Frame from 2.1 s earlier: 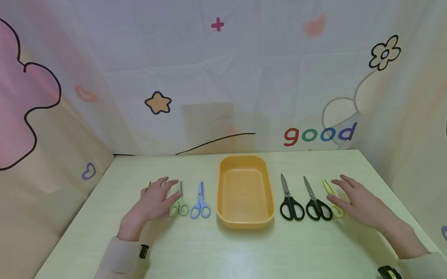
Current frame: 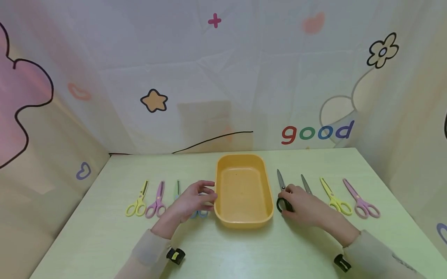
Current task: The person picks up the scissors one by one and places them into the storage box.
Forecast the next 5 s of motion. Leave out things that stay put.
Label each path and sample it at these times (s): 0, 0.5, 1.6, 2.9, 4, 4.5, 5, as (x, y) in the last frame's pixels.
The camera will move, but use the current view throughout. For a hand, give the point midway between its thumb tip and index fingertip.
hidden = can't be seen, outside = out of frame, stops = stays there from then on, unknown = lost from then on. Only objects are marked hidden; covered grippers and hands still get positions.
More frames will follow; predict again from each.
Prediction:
black-handled scissors: (284, 192) (283, 189) (284, 187) (275, 176) (239, 187) (236, 191) (233, 191)
right hand: (278, 201) (274, 195) (277, 199) (266, 189) (234, 199) (230, 202) (229, 203)

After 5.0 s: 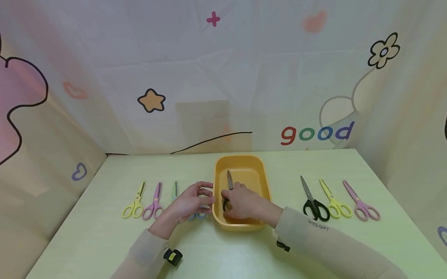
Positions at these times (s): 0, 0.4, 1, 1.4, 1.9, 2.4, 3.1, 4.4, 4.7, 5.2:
black-handled scissors: (311, 198) (311, 198) (311, 198) (311, 198) (311, 198) (311, 198) (312, 201) (299, 195) stops
right hand: (228, 204) (226, 198) (236, 194) (258, 186) (278, 188) (288, 198) (298, 202) (287, 195) stops

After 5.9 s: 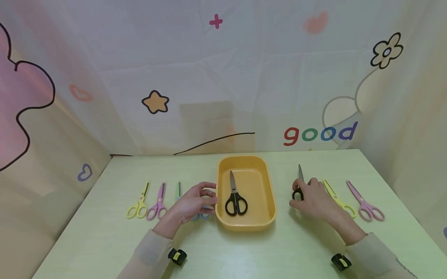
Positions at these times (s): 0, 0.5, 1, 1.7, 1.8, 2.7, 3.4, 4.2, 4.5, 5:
black-handled scissors: (303, 186) (295, 178) (279, 174) (255, 182) (253, 183) (250, 190) (246, 194) (253, 193) stops
right hand: (289, 192) (282, 186) (268, 184) (248, 195) (246, 196) (248, 203) (243, 205) (247, 201) (245, 199) (246, 197)

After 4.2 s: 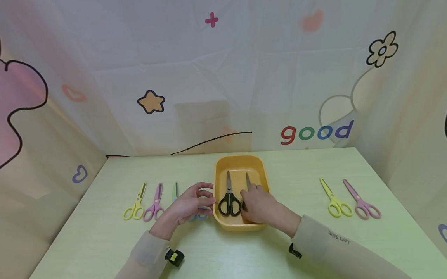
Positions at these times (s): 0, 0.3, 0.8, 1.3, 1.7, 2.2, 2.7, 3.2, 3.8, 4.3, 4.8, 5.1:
yellow craft scissors: (332, 198) (332, 198) (332, 198) (332, 198) (332, 198) (332, 198) (331, 196) (330, 195) (327, 194) (316, 191) stops
right hand: (244, 201) (243, 198) (243, 197) (250, 191) (263, 185) (285, 186) (304, 192) (320, 197) (315, 198) (305, 195) stops

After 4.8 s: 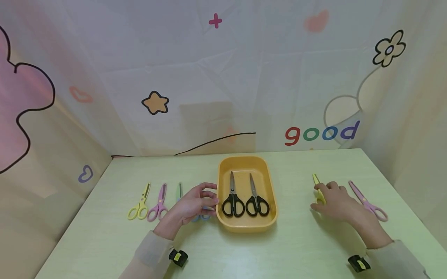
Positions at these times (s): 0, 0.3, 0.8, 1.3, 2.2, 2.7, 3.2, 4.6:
yellow craft scissors: (321, 192) (320, 192) (320, 191) (321, 190) (309, 178) (296, 175) (280, 173) (255, 190)
right hand: (309, 193) (311, 194) (312, 196) (310, 197) (297, 187) (286, 186) (273, 186) (249, 198)

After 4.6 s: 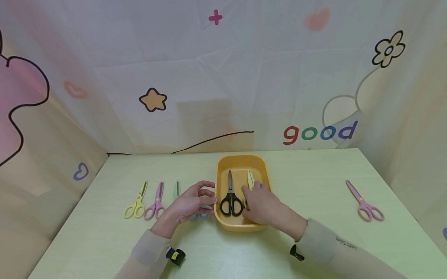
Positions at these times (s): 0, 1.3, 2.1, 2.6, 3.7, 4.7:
right hand: (247, 197) (249, 188) (282, 183) (313, 185) (353, 203) unknown

